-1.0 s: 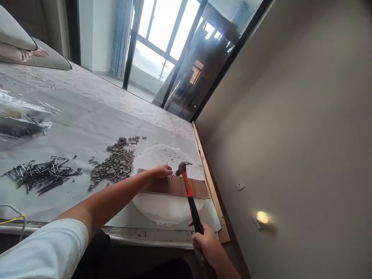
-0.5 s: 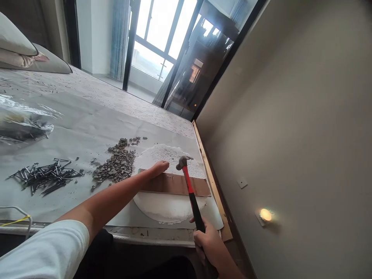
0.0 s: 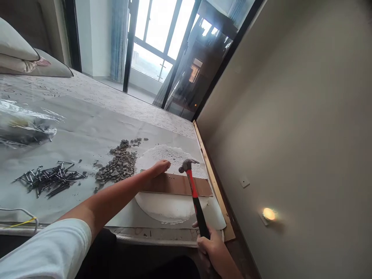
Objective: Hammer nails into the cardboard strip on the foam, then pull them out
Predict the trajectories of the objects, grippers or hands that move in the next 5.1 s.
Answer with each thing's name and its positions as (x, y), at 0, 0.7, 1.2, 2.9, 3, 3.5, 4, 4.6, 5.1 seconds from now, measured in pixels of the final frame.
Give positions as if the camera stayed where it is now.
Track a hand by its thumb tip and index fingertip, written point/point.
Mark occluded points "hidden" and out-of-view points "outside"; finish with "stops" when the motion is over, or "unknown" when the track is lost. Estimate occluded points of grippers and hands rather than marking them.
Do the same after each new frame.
red and black claw hammer: (196, 201) (203, 221) (203, 224) (198, 218) (200, 219) (209, 205) (198, 198) (205, 191) (194, 201)
dark metal nail: hidden (115, 194) (143, 179) (180, 176) (180, 177) (179, 175) (178, 176) (178, 175) (176, 179)
right hand: (198, 240)/(194, 228) (204, 262)/(196, 251) (202, 265)/(194, 250) (200, 259)/(191, 246) (201, 260)/(192, 247) (212, 246)/(203, 226) (207, 234)/(199, 218) (205, 230)/(199, 218) (198, 236)/(192, 224)

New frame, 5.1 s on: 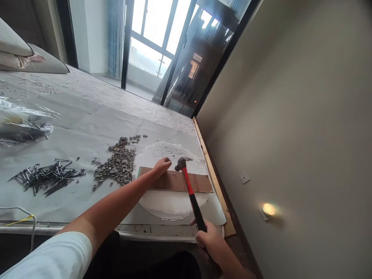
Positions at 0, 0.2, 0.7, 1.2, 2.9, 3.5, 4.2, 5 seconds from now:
red and black claw hammer: (192, 198) (197, 200) (201, 225) (198, 217) (201, 216) (200, 213) (198, 192) (195, 196)
dark metal nail: hidden hidden hidden (115, 196) (178, 174) stops
left hand: (169, 166)/(170, 166) (171, 165)/(171, 166) (119, 184)/(113, 187) (115, 198)/(111, 199) (182, 168)/(175, 172) (182, 172)/(176, 176) (181, 173)/(176, 176) (180, 175)/(175, 177)
right hand: (196, 233)/(190, 221) (196, 237)/(191, 227) (201, 265)/(192, 256) (195, 257)/(188, 249) (202, 257)/(191, 242) (203, 255)/(195, 241) (205, 230)/(198, 219) (204, 232)/(199, 222)

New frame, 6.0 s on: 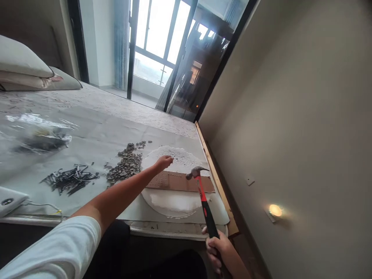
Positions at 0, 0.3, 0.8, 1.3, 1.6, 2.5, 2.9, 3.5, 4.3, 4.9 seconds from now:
red and black claw hammer: (205, 205) (208, 217) (208, 218) (206, 216) (206, 215) (207, 215) (206, 215) (206, 187) (200, 192) (205, 186)
dark metal nail: hidden (127, 201) (137, 188) (181, 172) (188, 167) (187, 174) (186, 176) (184, 172) hidden hidden
left hand: (174, 159)/(171, 163) (132, 169)/(127, 176) (129, 193)/(128, 194) (180, 170)/(173, 174) (188, 164)/(182, 170) (187, 168)/(182, 173) (187, 171)/(181, 175) (179, 169)/(180, 169) (177, 165)/(177, 166) (176, 163)/(177, 164)
right hand: (208, 240)/(203, 233) (212, 254)/(206, 256) (210, 255)/(204, 247) (209, 254)/(201, 243) (210, 254)/(201, 243) (212, 252)/(202, 242) (209, 253)/(202, 244) (212, 218)/(206, 209) (208, 222)/(203, 215) (210, 211)/(207, 207)

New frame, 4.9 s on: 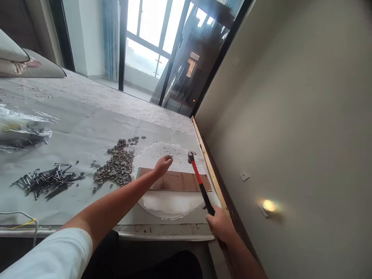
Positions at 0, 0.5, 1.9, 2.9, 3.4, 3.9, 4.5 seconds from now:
red and black claw hammer: (202, 187) (203, 195) (195, 179) (190, 173) stops
left hand: (171, 163)/(172, 163) (160, 192)/(165, 193) (158, 199)/(162, 199) (147, 195)/(157, 188) (148, 195)/(156, 187) (149, 196)/(157, 191) (159, 179)/(158, 180)
right hand: (207, 215)/(203, 210) (210, 227)/(202, 216) (187, 180)/(187, 180) (157, 185)/(159, 177) (156, 182)/(158, 176) unknown

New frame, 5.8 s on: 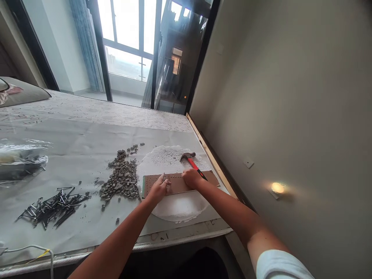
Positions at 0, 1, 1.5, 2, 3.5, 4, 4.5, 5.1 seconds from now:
left hand: (168, 179)/(167, 174) (170, 181)/(169, 179) (171, 183)/(172, 179) (170, 186)/(170, 181) (169, 188)/(167, 185) (168, 188)/(166, 184) (167, 186)/(167, 182) (167, 181)/(170, 180)
right hand: (187, 177)/(186, 179) (186, 174)/(184, 174) (172, 180)/(170, 181) (185, 178)/(185, 181) (179, 181)/(181, 182) (182, 183)/(181, 183) unknown

